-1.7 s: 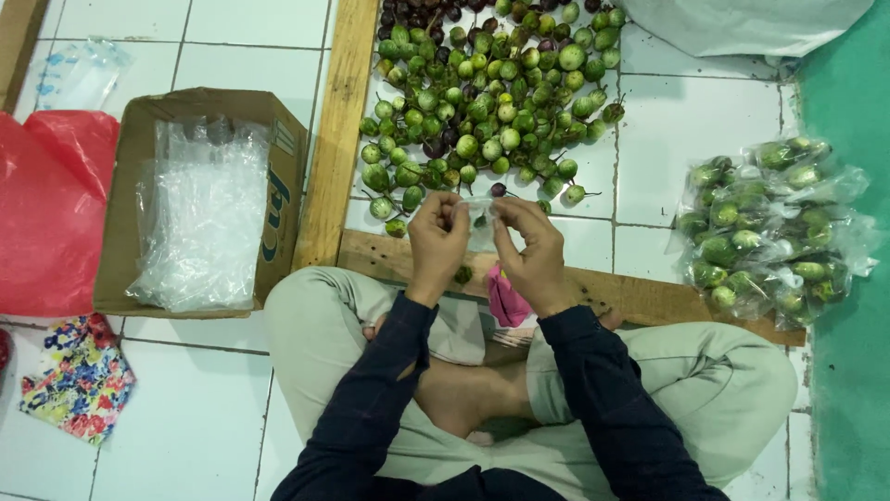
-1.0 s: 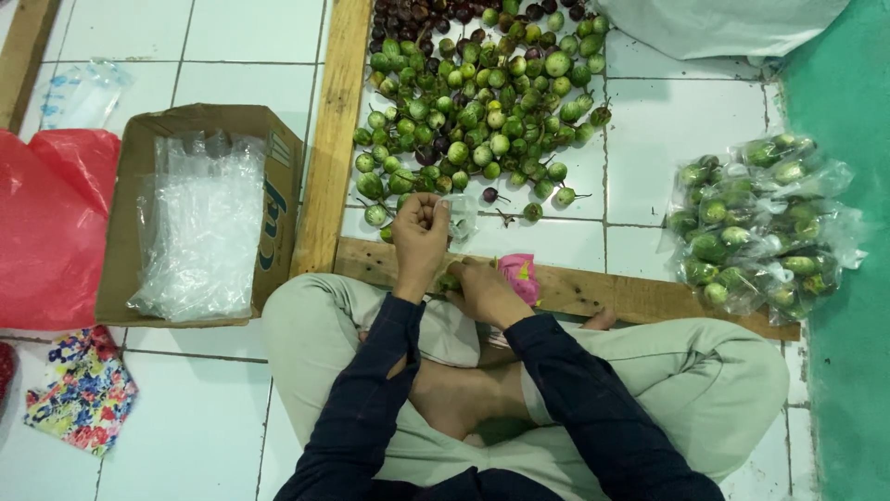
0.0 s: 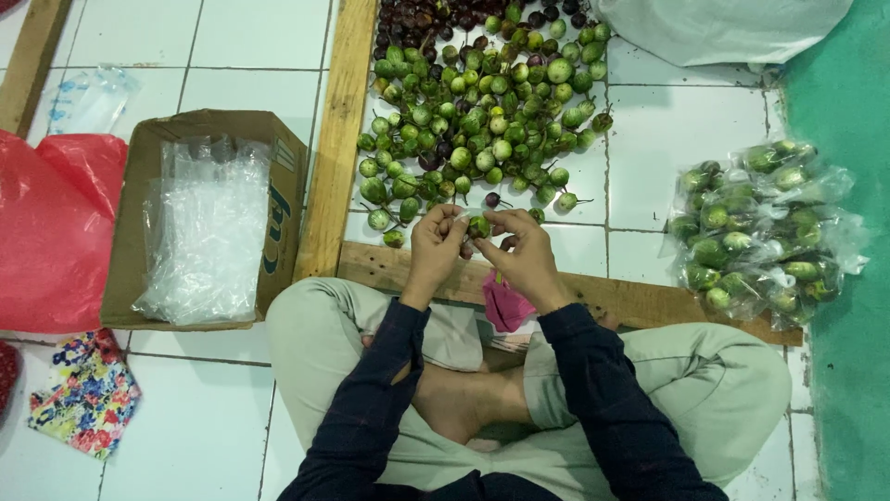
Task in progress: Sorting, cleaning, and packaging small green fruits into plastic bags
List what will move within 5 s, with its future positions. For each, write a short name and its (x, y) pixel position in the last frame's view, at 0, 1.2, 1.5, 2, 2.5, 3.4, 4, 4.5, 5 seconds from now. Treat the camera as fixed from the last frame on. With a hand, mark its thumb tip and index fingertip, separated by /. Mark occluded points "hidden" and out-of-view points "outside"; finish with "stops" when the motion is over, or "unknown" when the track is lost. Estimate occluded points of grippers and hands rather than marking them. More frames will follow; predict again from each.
small clear plastic bag: (469, 237) (487, 248) (487, 261) (487, 258) (468, 256) (499, 263) (430, 296) (549, 290) (666, 240)
left hand: (464, 219)/(466, 217) (471, 266)/(480, 254) (476, 257)/(482, 248) (471, 260)/(477, 248) (466, 234)/(482, 225) (500, 258)/(513, 280) (444, 298)/(437, 307) (568, 266)/(581, 261) (698, 209)/(683, 211)
right hand: (477, 244)/(486, 214) (509, 235)/(504, 225) (498, 241)/(498, 234) (512, 245)/(507, 223) (484, 271)/(470, 250) (599, 206)/(586, 188) (449, 287)/(441, 282) (561, 264)/(553, 260) (709, 227)/(702, 198)

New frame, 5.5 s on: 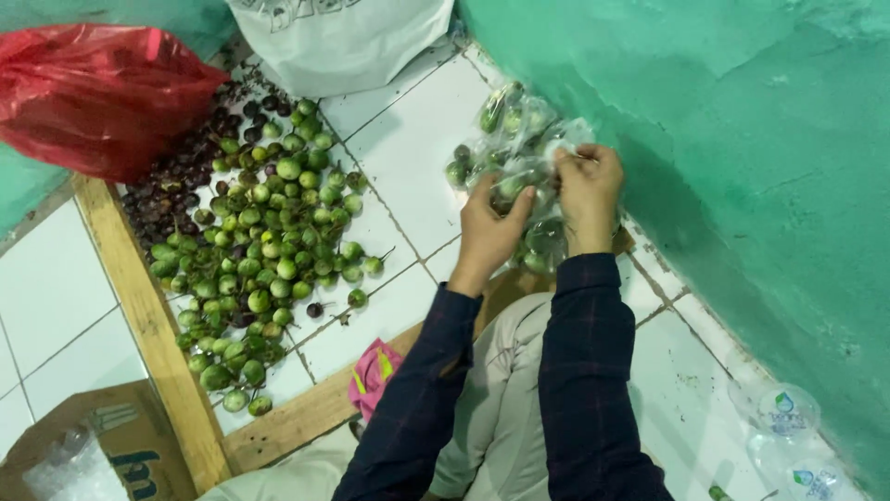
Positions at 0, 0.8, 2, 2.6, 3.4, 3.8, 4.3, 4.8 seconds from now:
small clear plastic bag: (526, 185) (533, 165) (533, 165) (533, 165) hidden hidden hidden hidden
pink cloth with yellow trim: (374, 379) (374, 379) (359, 406) (309, 389) (292, 352) (298, 351) (338, 254) (246, 294)
left hand: (533, 194)/(514, 182) (538, 189)/(521, 206) (287, 446)/(290, 437) (306, 392)/(315, 390) (274, 351)/(260, 354) (277, 343)/(272, 330) (332, 325)/(304, 303) (305, 301)/(293, 288)
right hand: (563, 150)/(579, 150) (595, 147)/(599, 139) (333, 385)/(329, 350) (270, 430)/(298, 392) (280, 324)/(304, 304) (273, 360)/(291, 346) (330, 269)/(340, 271) (245, 320)/(247, 304)

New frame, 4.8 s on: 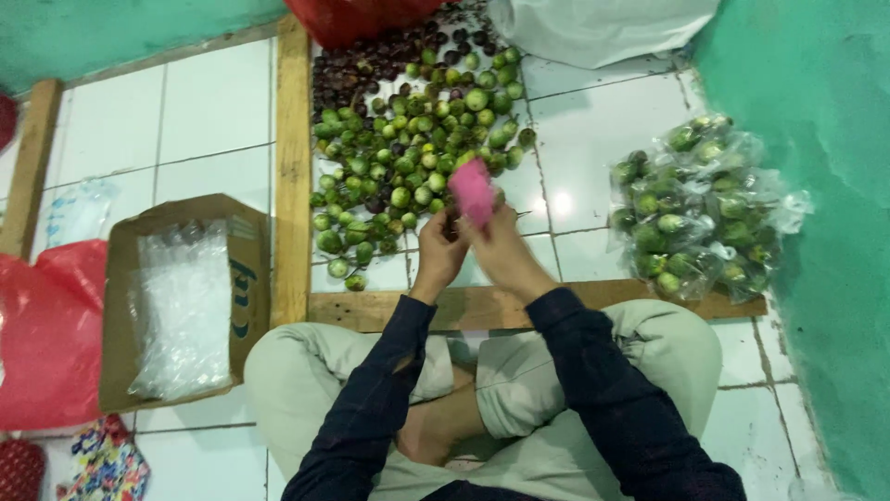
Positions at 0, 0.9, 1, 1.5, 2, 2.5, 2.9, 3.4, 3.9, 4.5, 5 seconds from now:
pink cloth with yellow trim: (473, 192) (410, 258) (416, 259) (406, 253) (415, 247) (445, 230) (426, 261) (423, 261) (407, 261) (433, 255) (411, 258)
left hand: (472, 225)/(466, 210) (449, 265)/(440, 269) (450, 266)/(442, 262) (437, 264)/(427, 234) (421, 251)/(433, 250) (427, 259)/(426, 241) (441, 268)/(432, 261) (451, 269)/(437, 247) (425, 256)/(430, 249) (439, 267)/(428, 236) (424, 249)/(433, 242)
right hand: (462, 213)/(460, 201) (428, 243)/(442, 237) (430, 236)/(438, 231) (420, 231)/(439, 209) (431, 235)/(431, 217) (471, 221)/(457, 228) (440, 253)/(439, 250) (426, 246)/(433, 242) (422, 257)/(421, 233) (438, 252)/(438, 258) (415, 263)/(423, 235)

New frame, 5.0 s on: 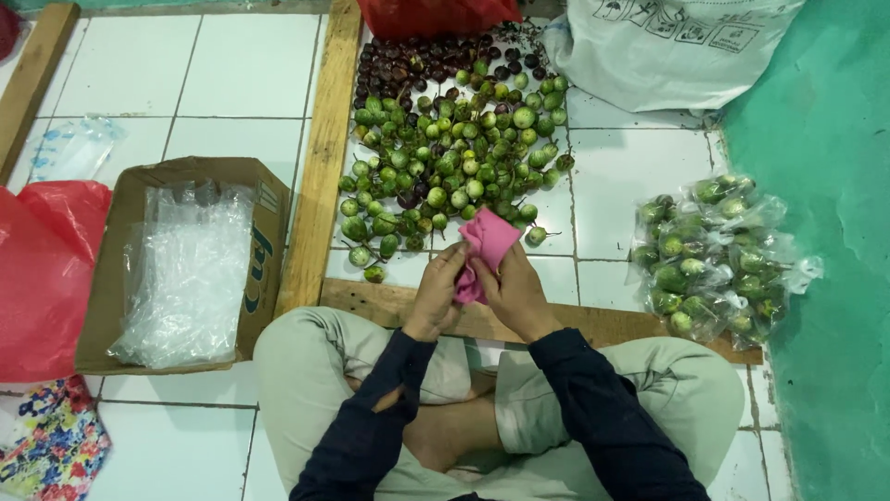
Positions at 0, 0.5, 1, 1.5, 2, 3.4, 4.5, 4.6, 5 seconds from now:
pink cloth with yellow trim: (484, 249) (502, 244) (505, 243) (501, 242) (468, 266) (544, 229) (517, 235) (524, 230) (502, 220)
small green and white fruit: hidden (481, 247) (484, 247) (484, 251) hidden (464, 306) stops
left hand: (469, 246)/(478, 240) (490, 260)/(485, 232) (483, 259)/(476, 232) (485, 257)/(485, 243) (468, 270)/(466, 266) (468, 281)/(452, 267) (440, 203)/(431, 185) (441, 196)/(430, 179) (512, 248)/(506, 209)
right hand: (470, 256)/(478, 231) (498, 244)/(481, 246) (510, 243)/(490, 249) (500, 239)/(492, 242) (466, 269)/(480, 278) (555, 208)/(546, 226) (526, 216)/(519, 240) (533, 213)/(525, 236) (499, 229)/(501, 204)

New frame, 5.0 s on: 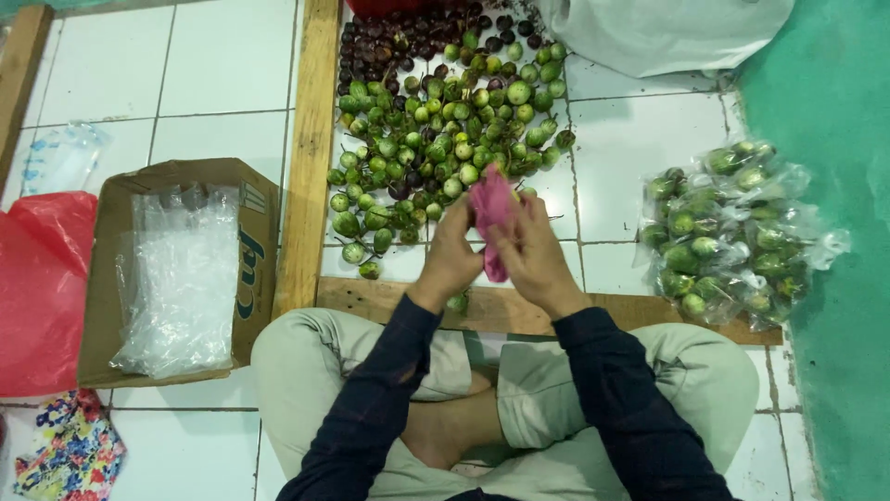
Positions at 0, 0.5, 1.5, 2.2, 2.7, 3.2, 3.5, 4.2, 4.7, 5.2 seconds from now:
pink cloth with yellow trim: (492, 216) (473, 254) (482, 260) (492, 258) (464, 251) (479, 249) (486, 250) (460, 249) (461, 250) (484, 248)
small green fruit: hidden hidden hidden (478, 258) hidden hidden hidden hidden hidden (429, 288)
left hand: (507, 243)/(498, 201) (470, 258)/(475, 247) (477, 273)/(472, 250) (481, 270)/(471, 244) (462, 249)/(470, 249) (474, 261)/(462, 226) (486, 281)/(467, 232) (452, 252)/(456, 251) (457, 250)/(463, 247) (438, 293)/(431, 278)
right hand: (489, 226)/(491, 197) (460, 258)/(477, 234) (475, 253)/(482, 265) (486, 241)/(491, 255) (468, 260)/(476, 242) (451, 264)/(464, 242) (472, 250)/(479, 241) (458, 264)/(461, 252) (462, 259)/(461, 246) (480, 244)/(489, 247)

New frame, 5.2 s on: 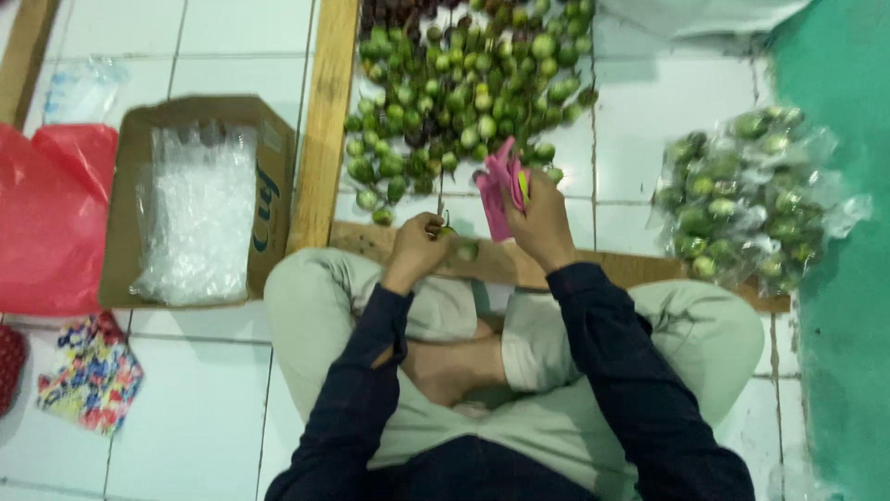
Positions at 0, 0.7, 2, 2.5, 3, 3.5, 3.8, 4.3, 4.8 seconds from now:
pink cloth with yellow trim: (502, 188) (495, 211) (524, 159) (522, 179) (499, 191) (498, 183) (489, 188) (503, 178) (516, 182)
small green fruit: (444, 232) (447, 262) (447, 265) (447, 265) hidden hidden hidden hidden hidden
left hand: (452, 238)/(445, 225) (453, 248)/(435, 240) (499, 176)/(504, 174) (472, 190)/(475, 193) (476, 199)/(479, 197) (478, 190)/(478, 180) (473, 197)/(472, 198) (477, 188)/(478, 174) (489, 196)/(486, 178)
right hand: (499, 183)/(507, 188) (501, 220)/(502, 205) (514, 158)/(519, 161) (522, 175)/(524, 191) (498, 186)/(497, 194) (481, 195)/(487, 183) (486, 191)/(496, 194) (497, 169)/(489, 186) (513, 189)/(506, 189)

